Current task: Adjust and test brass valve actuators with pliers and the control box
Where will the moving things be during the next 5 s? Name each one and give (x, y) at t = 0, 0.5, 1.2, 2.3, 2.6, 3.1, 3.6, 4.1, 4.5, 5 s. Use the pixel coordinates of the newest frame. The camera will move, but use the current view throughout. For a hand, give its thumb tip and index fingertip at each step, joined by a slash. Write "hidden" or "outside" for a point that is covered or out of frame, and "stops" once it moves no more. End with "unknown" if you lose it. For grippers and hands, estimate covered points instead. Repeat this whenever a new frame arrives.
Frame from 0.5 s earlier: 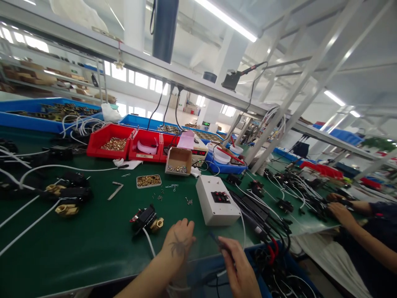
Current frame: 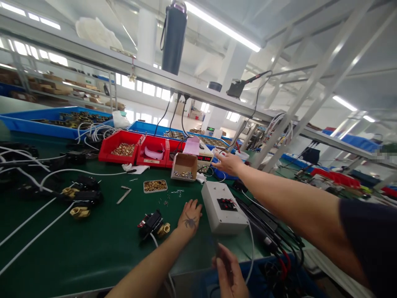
black actuator with brass valve and white cable: (153, 224) (153, 224) (158, 221) (155, 222) (156, 225) (166, 230) (169, 245) (163, 260) (158, 261) (150, 244)
blue-handled pliers: (218, 250) (208, 237) (197, 192) (194, 193) stops
left hand: (200, 213)/(201, 205) (199, 210)/(201, 210) (150, 210)/(151, 210) (158, 216)/(149, 214) (157, 217)/(149, 215) (170, 233)/(168, 215) (178, 263)/(168, 225) (153, 247)/(163, 229) (144, 245)/(158, 235) (148, 228)/(146, 225)
right hand: (221, 257)/(218, 246) (209, 242)/(211, 233) (196, 192)/(193, 186) (207, 181)/(206, 179) (215, 185)/(214, 185) (218, 198)/(217, 197) (219, 195)/(219, 197) (219, 196)/(220, 201) (219, 195)/(220, 201) (231, 187)/(233, 186)

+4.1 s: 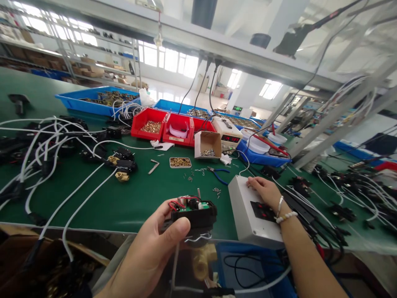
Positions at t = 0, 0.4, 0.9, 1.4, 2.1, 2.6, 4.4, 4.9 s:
black actuator with brass valve and white cable: (194, 227) (191, 227) (180, 212) (178, 205) (182, 201) (177, 204) (184, 204) (186, 205)
blue-handled pliers: (217, 174) (217, 174) (217, 174) (218, 173) (218, 167) (210, 165) hidden hidden
left hand: (187, 214)/(192, 201) (180, 211)/(188, 205) (179, 198)/(174, 196) (168, 193)/(167, 194) (176, 200)/(175, 204) (177, 200)/(174, 205) (185, 219)/(174, 206) (185, 223)/(175, 208)
right hand: (248, 179)/(247, 185) (248, 178)/(247, 185) (265, 171)/(265, 171) (220, 181)/(221, 166) (219, 171)/(225, 168) (204, 171)/(200, 174) unknown

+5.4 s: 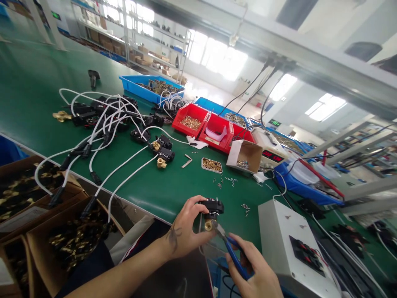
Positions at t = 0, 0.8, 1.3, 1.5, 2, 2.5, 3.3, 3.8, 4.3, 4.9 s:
blue-handled pliers: (230, 246) (234, 238) (261, 236) (228, 231) (251, 235) (269, 242) (230, 238) (231, 231) (260, 238) (261, 238)
right hand: (231, 256)/(231, 239) (235, 240)/(232, 226) (249, 234)/(250, 223) (239, 236)/(235, 226) (246, 232)/(242, 223) (256, 233)/(254, 225) (221, 239)/(220, 218) (215, 233)/(216, 215) (246, 240)/(245, 231) (252, 242)/(252, 226)

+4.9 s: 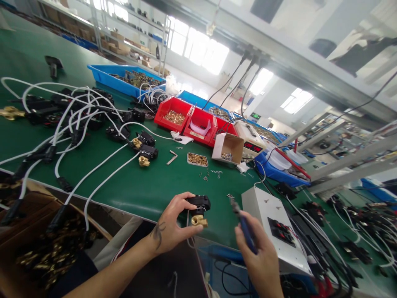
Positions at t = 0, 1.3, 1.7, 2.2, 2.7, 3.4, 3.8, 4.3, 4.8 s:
blue-handled pliers: (243, 222) (241, 223) (216, 223) (251, 223) (218, 221) (216, 222) (217, 222) (249, 214) (215, 223)
right hand: (235, 226)/(235, 213) (236, 219)/(233, 212) (231, 223)/(224, 215) (240, 218)/(239, 212) (232, 223)/(225, 215) (232, 224)/(224, 215) (228, 225)/(219, 217) (238, 216)/(237, 210) (228, 228)/(218, 218)

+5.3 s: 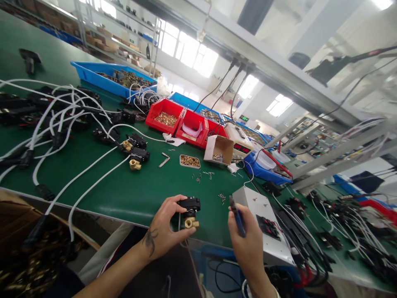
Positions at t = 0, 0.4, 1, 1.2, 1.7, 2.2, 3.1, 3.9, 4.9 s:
black actuator with brass valve and white cable: (190, 209) (190, 210) (190, 210) (189, 210) (190, 210) (189, 209) (180, 203) (214, 240) (218, 245)
blue-handled pliers: (237, 216) (225, 218) (232, 214) (208, 223) (231, 215) (206, 221) (199, 213) (198, 204) (198, 204)
left hand: (189, 226)/(183, 214) (190, 226)/(184, 213) (189, 225)/(182, 213) (189, 226)/(183, 214) (189, 226)/(183, 214) (188, 225)/(182, 213) (182, 218)/(170, 204) (212, 268)/(210, 251) (216, 283)/(214, 227)
right hand: (229, 215)/(226, 211) (222, 220)/(218, 214) (226, 215)/(223, 210) (219, 226)/(210, 219) (226, 217)/(223, 212) (218, 224)/(208, 216) (195, 218)/(203, 204) (227, 250)/(214, 205) (244, 258)/(215, 207)

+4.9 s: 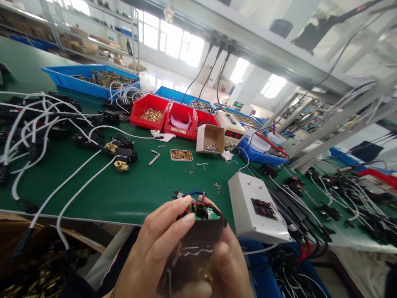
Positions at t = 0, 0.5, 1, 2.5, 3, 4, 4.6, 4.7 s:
black actuator with brass valve and white cable: (200, 233) (199, 236) (183, 219) (192, 240) (190, 236) (175, 247) (155, 253) (148, 254)
left hand: (199, 271)/(193, 216) (191, 249)/(193, 225) (178, 218)/(179, 202) (181, 222)/(189, 212) (170, 216)/(193, 219) (179, 233)/(205, 234) (163, 219)/(178, 229) (163, 217)/(173, 233)
right hand: (225, 243)/(201, 196) (215, 245)/(201, 203) (196, 233)/(198, 191) (252, 173)/(248, 179) (250, 176)/(247, 179) (248, 179)/(248, 179) stops

